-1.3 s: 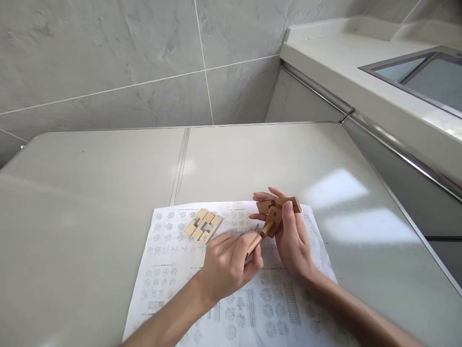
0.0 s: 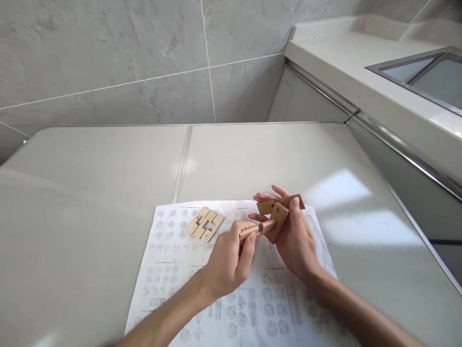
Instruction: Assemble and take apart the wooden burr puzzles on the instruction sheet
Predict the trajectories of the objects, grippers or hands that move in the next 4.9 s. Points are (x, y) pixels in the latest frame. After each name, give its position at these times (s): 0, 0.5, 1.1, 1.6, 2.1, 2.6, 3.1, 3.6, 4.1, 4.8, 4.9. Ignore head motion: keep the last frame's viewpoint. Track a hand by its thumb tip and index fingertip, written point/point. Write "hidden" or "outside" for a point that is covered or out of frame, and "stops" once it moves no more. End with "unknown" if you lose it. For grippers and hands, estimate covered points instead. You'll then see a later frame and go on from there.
dark wooden slat with side notch: (258, 229) (259, 229) (260, 229) (262, 228) (266, 230) (268, 233) (270, 234) (269, 235) (269, 236) stops
dark wooden slat with center slot: (276, 222) (284, 232) (283, 232) (284, 231) (281, 233) (274, 235) (270, 237) (270, 238) (272, 239) (279, 242) (279, 242)
dark wooden slat with side notch: (280, 203) (272, 207) (273, 208) (274, 209) (275, 211) (275, 213) (276, 213) (281, 213) (280, 211) (286, 213) (286, 213)
left hand: (253, 236)/(258, 234) (253, 224)/(255, 235) (256, 224)/(259, 233) (256, 222)/(260, 231) (255, 223)/(259, 236) (258, 225)/(267, 236) (260, 227)/(265, 241) (259, 229)/(262, 240) (260, 232)/(264, 242) (261, 239)/(265, 246) (261, 239)/(265, 246)
right hand: (295, 199)/(272, 189) (288, 200)/(263, 192) (288, 201)/(263, 195) (291, 203)/(265, 198) (288, 205)/(267, 202) (281, 207)/(264, 204) (273, 208)/(260, 204) (269, 207)/(265, 207) (270, 207)/(265, 213) (276, 212)/(273, 221) (275, 212)/(273, 221)

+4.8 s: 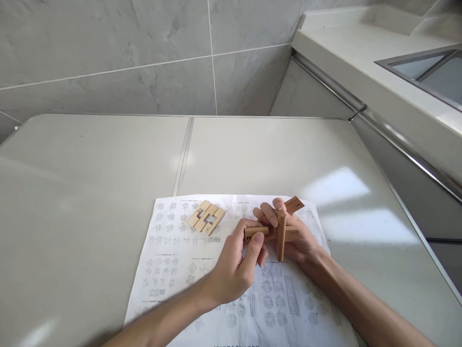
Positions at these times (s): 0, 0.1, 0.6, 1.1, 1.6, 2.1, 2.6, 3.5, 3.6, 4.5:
dark wooden slat with side notch: (271, 233) (272, 233) (269, 231) (267, 228) (263, 231) (255, 227) (248, 226) (255, 239) (253, 239) (253, 231)
dark wooden slat with center slot: (281, 236) (281, 236) (278, 234) (276, 232) (273, 235) (261, 230) (251, 229) (261, 246) (259, 247) (251, 252)
dark wooden slat with side notch: (289, 207) (289, 207) (289, 209) (290, 208) (281, 198) (278, 270) (278, 270) (312, 234) (313, 240) (272, 251)
left hand: (263, 233)/(266, 240) (263, 233)/(266, 240) (260, 226)/(266, 236) (257, 223)/(266, 233) (258, 224)/(260, 239) (245, 213)/(253, 227) (238, 205)/(247, 224) (248, 217)/(254, 241) stops
right hand: (279, 207)/(275, 216) (277, 206)/(274, 215) (278, 203)/(271, 210) (276, 201)/(268, 206) (298, 181)/(276, 202) (285, 187)/(285, 209) (258, 229)/(281, 242) (319, 226)/(313, 245) (336, 219)/(322, 245) (283, 232)/(286, 272)

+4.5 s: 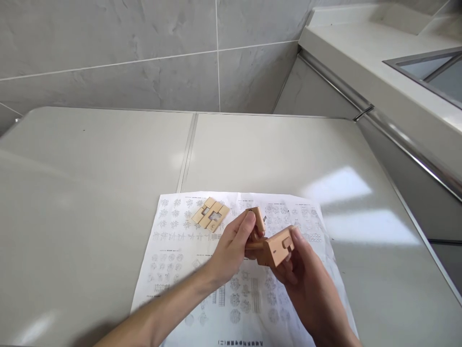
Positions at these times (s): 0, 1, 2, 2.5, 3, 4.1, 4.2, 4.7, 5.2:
dark wooden slat with side notch: (259, 227) (256, 233) (274, 247) (280, 249) (308, 217) (313, 202) stops
dark wooden slat with center slot: (257, 249) (269, 249) (280, 249) (284, 250) (307, 216) (311, 201) stops
dark wooden slat with side notch: (279, 248) (264, 255) (267, 257) (269, 258) (311, 224) (309, 205) stops
light wooden notched block: (203, 210) (203, 210) (203, 210) (203, 210) (203, 210) (203, 210) (203, 210) (203, 210) (207, 223)
light wooden notched block: (219, 218) (219, 218) (219, 218) (219, 218) (219, 218) (219, 218) (219, 218) (219, 218) (226, 225)
left hand: (253, 211)/(259, 238) (238, 217)/(268, 217) (293, 275)/(279, 214) (293, 276)/(281, 218) (284, 249)/(279, 225) (260, 258)/(262, 280) (241, 246)/(244, 270) (197, 209)/(201, 203) (204, 222)/(209, 208)
right hand: (289, 230)/(292, 269) (274, 240)/(271, 269) (270, 244)/(268, 258) (279, 240)/(275, 254) (320, 220)/(305, 229) (340, 205)/(351, 198) (346, 207)/(357, 199) (242, 227)/(239, 214) (219, 239)/(225, 207)

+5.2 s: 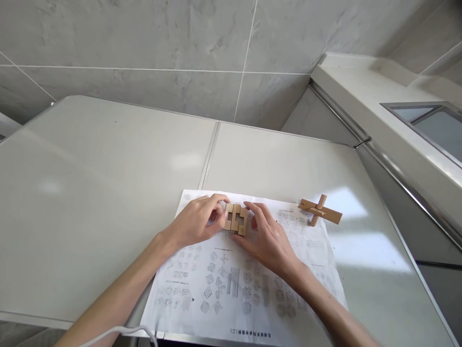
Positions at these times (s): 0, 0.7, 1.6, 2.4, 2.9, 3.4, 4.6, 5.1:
light wooden notched block: (228, 217) (231, 216) (232, 209) (223, 204) (229, 202) stops
light wooden notched block: (235, 218) (235, 218) (235, 218) (235, 218) (235, 218) (238, 214) (243, 233) (244, 232)
light wooden notched block: (243, 222) (249, 213) (241, 218) (253, 206) (251, 208) (258, 207) (241, 227) (243, 228)
left hand: (226, 215)/(230, 204) (234, 236)/(236, 203) (237, 233)/(239, 204) (221, 218)/(226, 198) (237, 238)/(240, 202) (241, 234)/(238, 201) (242, 231)/(249, 221) (254, 258)/(251, 218)
right hand: (235, 234)/(243, 205) (246, 232)/(248, 201) (246, 222)/(243, 216) (260, 205)/(256, 200) (258, 207)/(255, 201) (267, 205)/(262, 209) (251, 219)/(250, 226) (252, 218)/(253, 228)

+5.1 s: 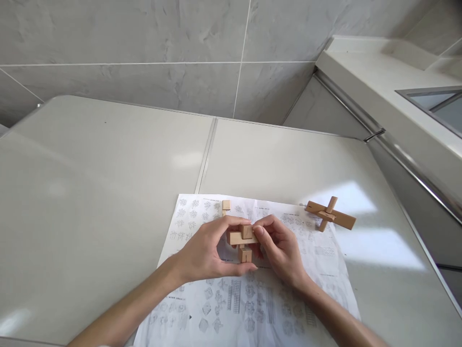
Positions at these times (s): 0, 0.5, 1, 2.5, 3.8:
light wooden notched block: (226, 210) (234, 213) (240, 215) (240, 230) (290, 207)
light wooden notched block: (245, 244) (228, 216) (229, 217) (240, 239) (292, 212)
light wooden notched block: (244, 237) (225, 209) (228, 213) (239, 227) (294, 206)
left hand: (257, 273)/(253, 227) (243, 236)/(228, 206) (241, 234)/(232, 210) (253, 259)/(247, 218) (215, 230)/(222, 249)
right hand: (254, 227)/(256, 237) (255, 223)/(251, 226) (242, 232)/(241, 221) (259, 236)/(253, 221) (297, 214)/(290, 224)

